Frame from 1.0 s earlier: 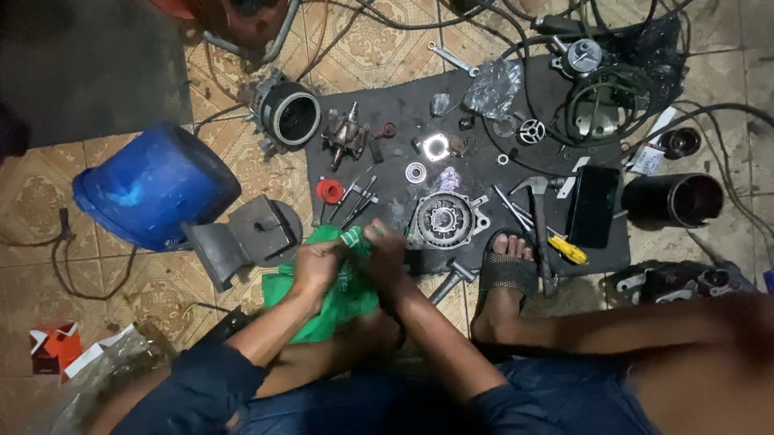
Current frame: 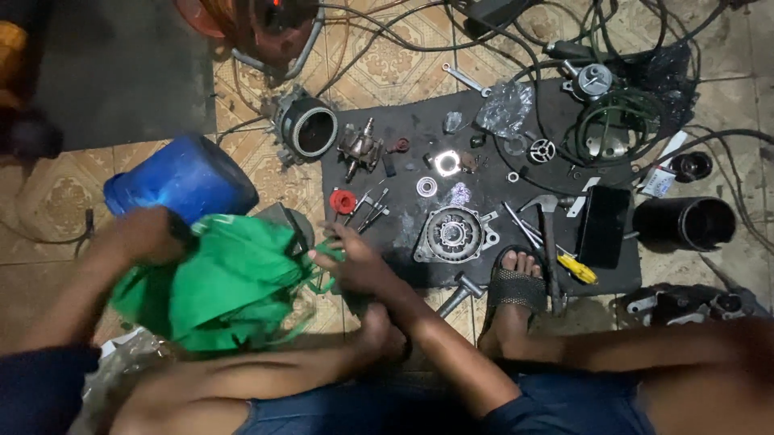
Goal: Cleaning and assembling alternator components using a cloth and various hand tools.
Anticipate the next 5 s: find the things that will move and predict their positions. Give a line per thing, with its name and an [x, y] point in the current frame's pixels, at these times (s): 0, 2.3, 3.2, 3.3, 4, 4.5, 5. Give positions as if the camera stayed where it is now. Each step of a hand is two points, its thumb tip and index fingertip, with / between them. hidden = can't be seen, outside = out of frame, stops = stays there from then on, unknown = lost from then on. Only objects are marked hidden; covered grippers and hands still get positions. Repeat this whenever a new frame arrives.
green cloth bag: [224, 284] [220, 261] stops
silver alternator end housing: [452, 234] [452, 234] [452, 234] [452, 234] [446, 215] [438, 220] [441, 220]
left hand: [175, 254]/[166, 235] [420, 143]/[412, 145] [402, 184]/[400, 179] [404, 203]/[399, 198] [417, 221]/[418, 215] [405, 223]/[407, 216] [407, 224]/[410, 217]
right hand: [315, 260]/[320, 226] [305, 430]/[311, 423] [459, 254]/[458, 252] [478, 224]/[485, 214] [487, 224]/[497, 230] [471, 234]/[475, 226] [473, 230]/[484, 216]

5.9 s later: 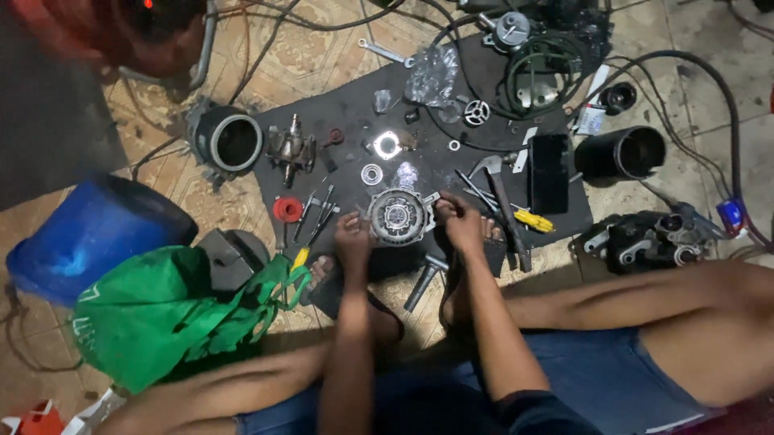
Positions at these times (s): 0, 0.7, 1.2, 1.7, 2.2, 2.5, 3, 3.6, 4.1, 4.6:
silver alternator end housing: [398, 216] [401, 214] [402, 211] [402, 210] [400, 210] [400, 213] [400, 210] [402, 211] [413, 208] [410, 205]
right hand: [439, 208]/[440, 197] [441, 208]/[443, 198] [443, 207]/[445, 196] [445, 205]/[446, 194] [441, 204]/[443, 190] [442, 205]/[443, 192] [446, 208]/[445, 199] [450, 214]/[447, 202] [459, 197]/[458, 189] [462, 194]/[461, 183]

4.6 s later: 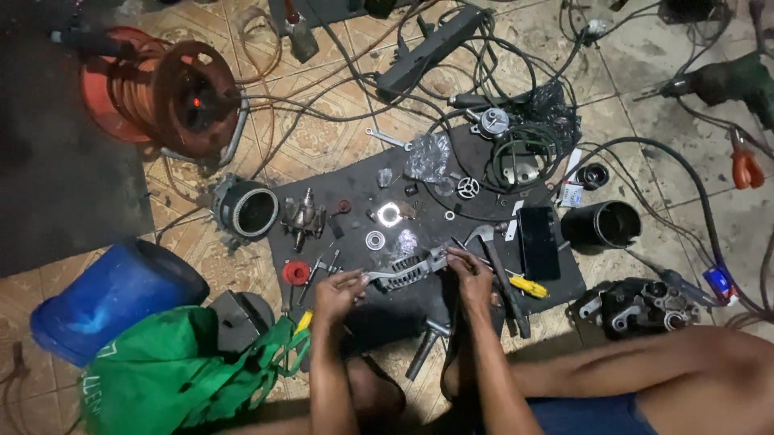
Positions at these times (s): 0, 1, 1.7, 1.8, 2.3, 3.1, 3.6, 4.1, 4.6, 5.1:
silver alternator end housing: [404, 271] [403, 267] [385, 272] [386, 274] [400, 268] [399, 275] [395, 273] [390, 270] [397, 278] [389, 277]
left hand: [368, 281]/[360, 274] [377, 261]/[370, 269] [350, 269]/[345, 269] [349, 269]/[345, 271] [373, 268]/[359, 266] [365, 269]/[357, 271] [363, 281]/[358, 277] [361, 296]/[360, 278] [362, 288]/[352, 284] [355, 278]/[350, 283]
right hand: [450, 261]/[450, 251] [447, 258]/[450, 262] [422, 264]/[427, 259] [422, 265]/[427, 260] [438, 259]/[442, 259] [441, 268]/[441, 261] [425, 279]/[427, 270] [433, 286]/[435, 264] [445, 266]/[439, 264] [423, 278]/[433, 248]

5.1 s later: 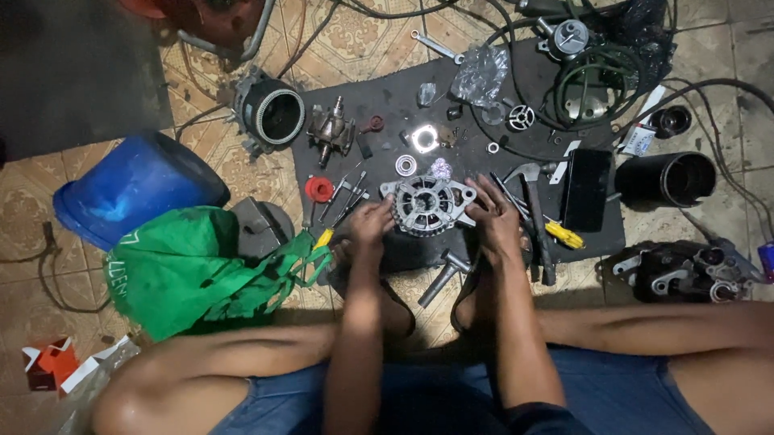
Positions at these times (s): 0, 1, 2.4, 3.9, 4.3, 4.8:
silver alternator end housing: [426, 204] [432, 197] [435, 219] [458, 181] [455, 181] [439, 192]
left hand: [389, 201]/[382, 205] [385, 183]/[381, 185] [403, 201]/[391, 180] [424, 191]/[402, 189] [421, 201]/[388, 160] [382, 184]/[386, 177]
right hand: [466, 211]/[481, 179] [485, 193]/[492, 167] [496, 192]/[490, 181] [512, 186]/[524, 173] [489, 195]/[512, 164] [501, 185]/[500, 169]

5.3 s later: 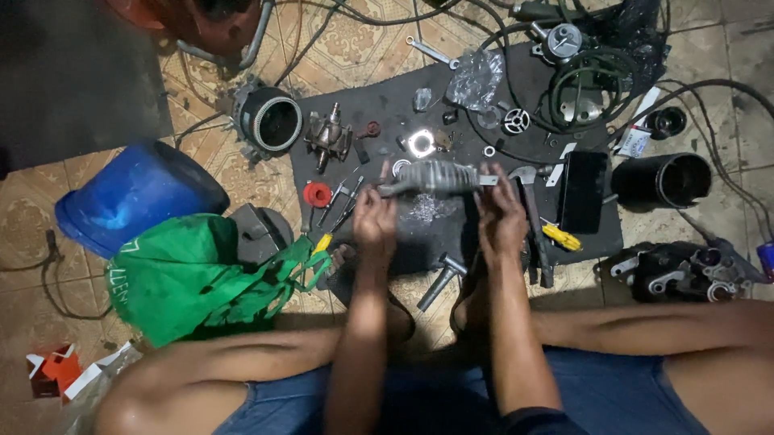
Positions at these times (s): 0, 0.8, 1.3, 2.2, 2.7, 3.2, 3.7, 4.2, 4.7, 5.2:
silver alternator end housing: [435, 179] [427, 228] [442, 188] [427, 189] [431, 216] [418, 209] stops
left hand: [375, 197]/[374, 182] [396, 231]/[386, 230] [398, 193]/[374, 177] [387, 202]/[382, 202] [366, 202]/[380, 211] [384, 204]/[383, 202] [392, 207]/[390, 203] stops
right hand: [500, 191]/[499, 170] [468, 218]/[478, 230] [508, 188]/[503, 166] [497, 208]/[496, 205] [519, 203]/[514, 209] [472, 205]/[473, 199] [477, 206]/[491, 194] [477, 200]/[495, 193] [479, 196]/[493, 193] [482, 195]/[484, 197]

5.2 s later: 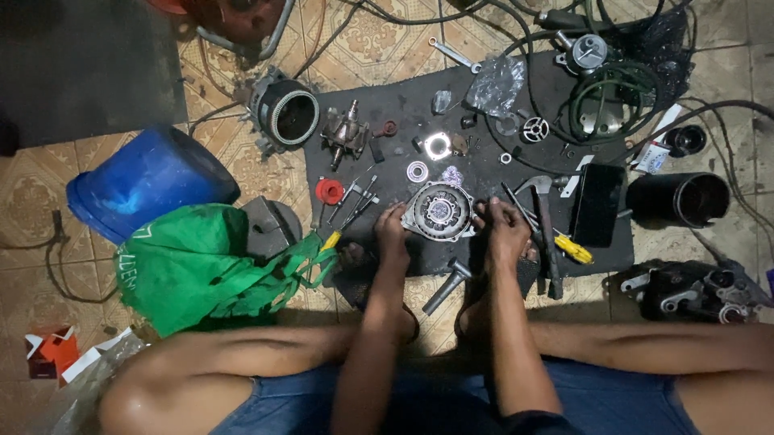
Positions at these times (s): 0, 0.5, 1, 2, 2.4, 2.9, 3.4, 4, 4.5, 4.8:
claw-pole alternator rotor: [345, 134] [345, 134] [345, 134] [345, 134] [345, 129] [377, 152] [440, 216] [436, 235] stops
left hand: [404, 203]/[401, 200] [403, 202]/[403, 200] [399, 202]/[399, 206] [390, 186]/[370, 183] [368, 145]/[324, 112] [406, 181]/[355, 111] [448, 257]/[438, 166] [437, 269]/[427, 186] [439, 271]/[431, 194] [437, 271]/[421, 188]
right hand: [497, 201]/[498, 203] [504, 202]/[496, 204] [498, 203]/[493, 205] [495, 206]/[494, 203] [499, 205]/[499, 203] [481, 184]/[488, 174] [454, 237]/[459, 209] [459, 260]/[452, 237] [453, 260]/[451, 232] [457, 245]/[471, 251]

